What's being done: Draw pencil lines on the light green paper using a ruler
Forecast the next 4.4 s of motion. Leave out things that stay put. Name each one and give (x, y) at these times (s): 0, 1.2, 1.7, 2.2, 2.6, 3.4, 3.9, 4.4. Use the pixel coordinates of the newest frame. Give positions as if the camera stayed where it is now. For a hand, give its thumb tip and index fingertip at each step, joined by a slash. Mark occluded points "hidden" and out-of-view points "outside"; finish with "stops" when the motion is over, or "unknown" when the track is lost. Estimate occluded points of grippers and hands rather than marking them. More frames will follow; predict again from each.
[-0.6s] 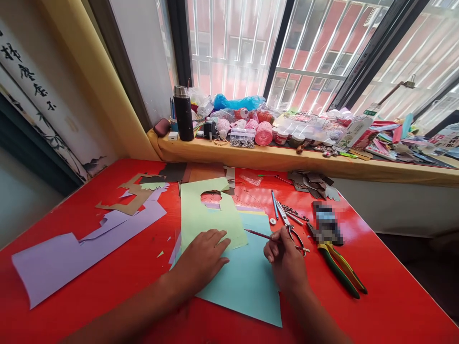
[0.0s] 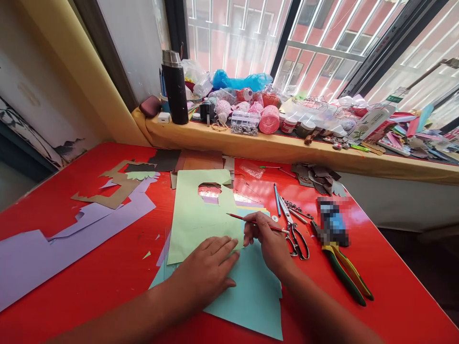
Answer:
left hand: (234, 278)/(239, 255) (239, 255)/(239, 240) (241, 258)/(239, 238) (240, 257)/(240, 237) (237, 256)/(240, 237) (233, 257)/(239, 236) stops
right hand: (258, 211)/(244, 222) (246, 209)/(241, 221) (243, 210)/(237, 218) stops

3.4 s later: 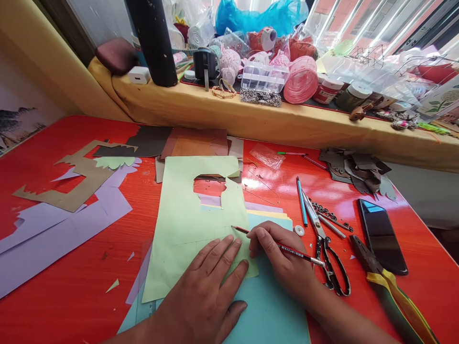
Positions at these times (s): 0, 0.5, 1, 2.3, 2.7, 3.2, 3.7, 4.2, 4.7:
left hand: (239, 291)/(248, 261) (240, 292)/(247, 262) (239, 291)/(247, 262) (246, 295)/(250, 262) (238, 290)/(249, 263) (239, 289)/(248, 261) (247, 297)/(250, 262) stops

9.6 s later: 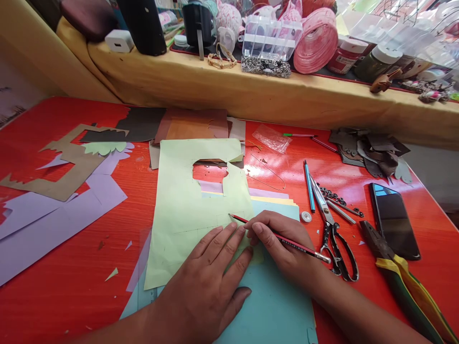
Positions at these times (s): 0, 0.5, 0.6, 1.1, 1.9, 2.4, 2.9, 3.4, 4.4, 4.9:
red pencil: (279, 238) (279, 238) (279, 238) (279, 238) (284, 235) (282, 237) (285, 235) (279, 238) (293, 232) (296, 234)
left hand: (251, 284)/(256, 243) (254, 286)/(257, 243) (253, 285)/(256, 243) (244, 278)/(255, 245) (246, 281)/(254, 247) (244, 280)/(253, 247) (244, 279)/(254, 246) (245, 278)/(255, 245) (254, 288)/(256, 254) (249, 282)/(255, 253)
right hand: (254, 223)/(247, 237) (253, 223)/(248, 238) (253, 223)/(248, 238) (253, 222)/(249, 238) (258, 218)/(253, 235) (256, 219)/(255, 240) (257, 218)/(252, 236) (253, 224)/(247, 237) (271, 213)/(259, 227) (275, 212)/(263, 230)

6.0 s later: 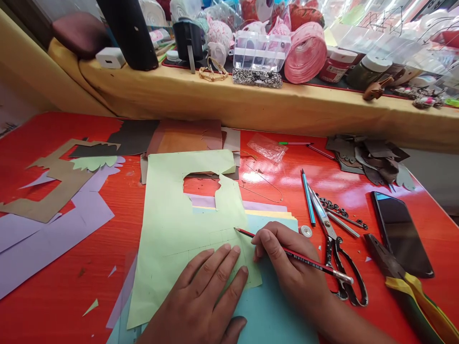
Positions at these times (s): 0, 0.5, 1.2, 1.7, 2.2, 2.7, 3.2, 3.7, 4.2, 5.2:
red pencil: (291, 254) (291, 254) (291, 255) (296, 252) (293, 254) (300, 252) (298, 258) (303, 257) (297, 260) (276, 262)
left hand: (240, 306)/(247, 271) (241, 306)/(247, 270) (238, 305)/(246, 270) (248, 311)/(248, 272) (248, 312)/(247, 272) (249, 313)/(249, 273) (250, 320)/(251, 275) (250, 319)/(256, 274) stops
right hand: (260, 229)/(255, 254) (258, 229)/(256, 255) (257, 230)/(256, 255) (267, 226)/(258, 249) (262, 229)/(255, 251) (273, 225)/(263, 249) (272, 231)/(260, 251) (281, 230)/(265, 247) (270, 237)/(257, 254) (250, 250)/(239, 252)

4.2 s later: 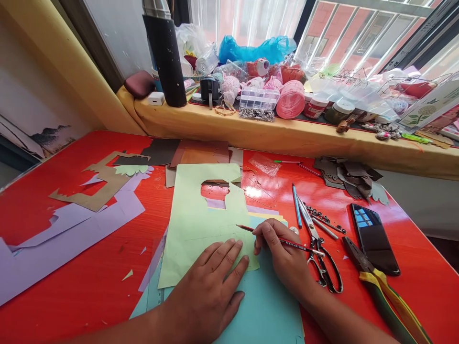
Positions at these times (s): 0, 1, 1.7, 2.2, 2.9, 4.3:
red pencil: (280, 240) (266, 243) (267, 242) (267, 242) (266, 242) (270, 238)
right hand: (261, 223)/(253, 239) (248, 234)/(240, 238) (249, 229)/(242, 241) (249, 230)/(242, 242) (248, 229)/(242, 244) (253, 223)/(244, 239)

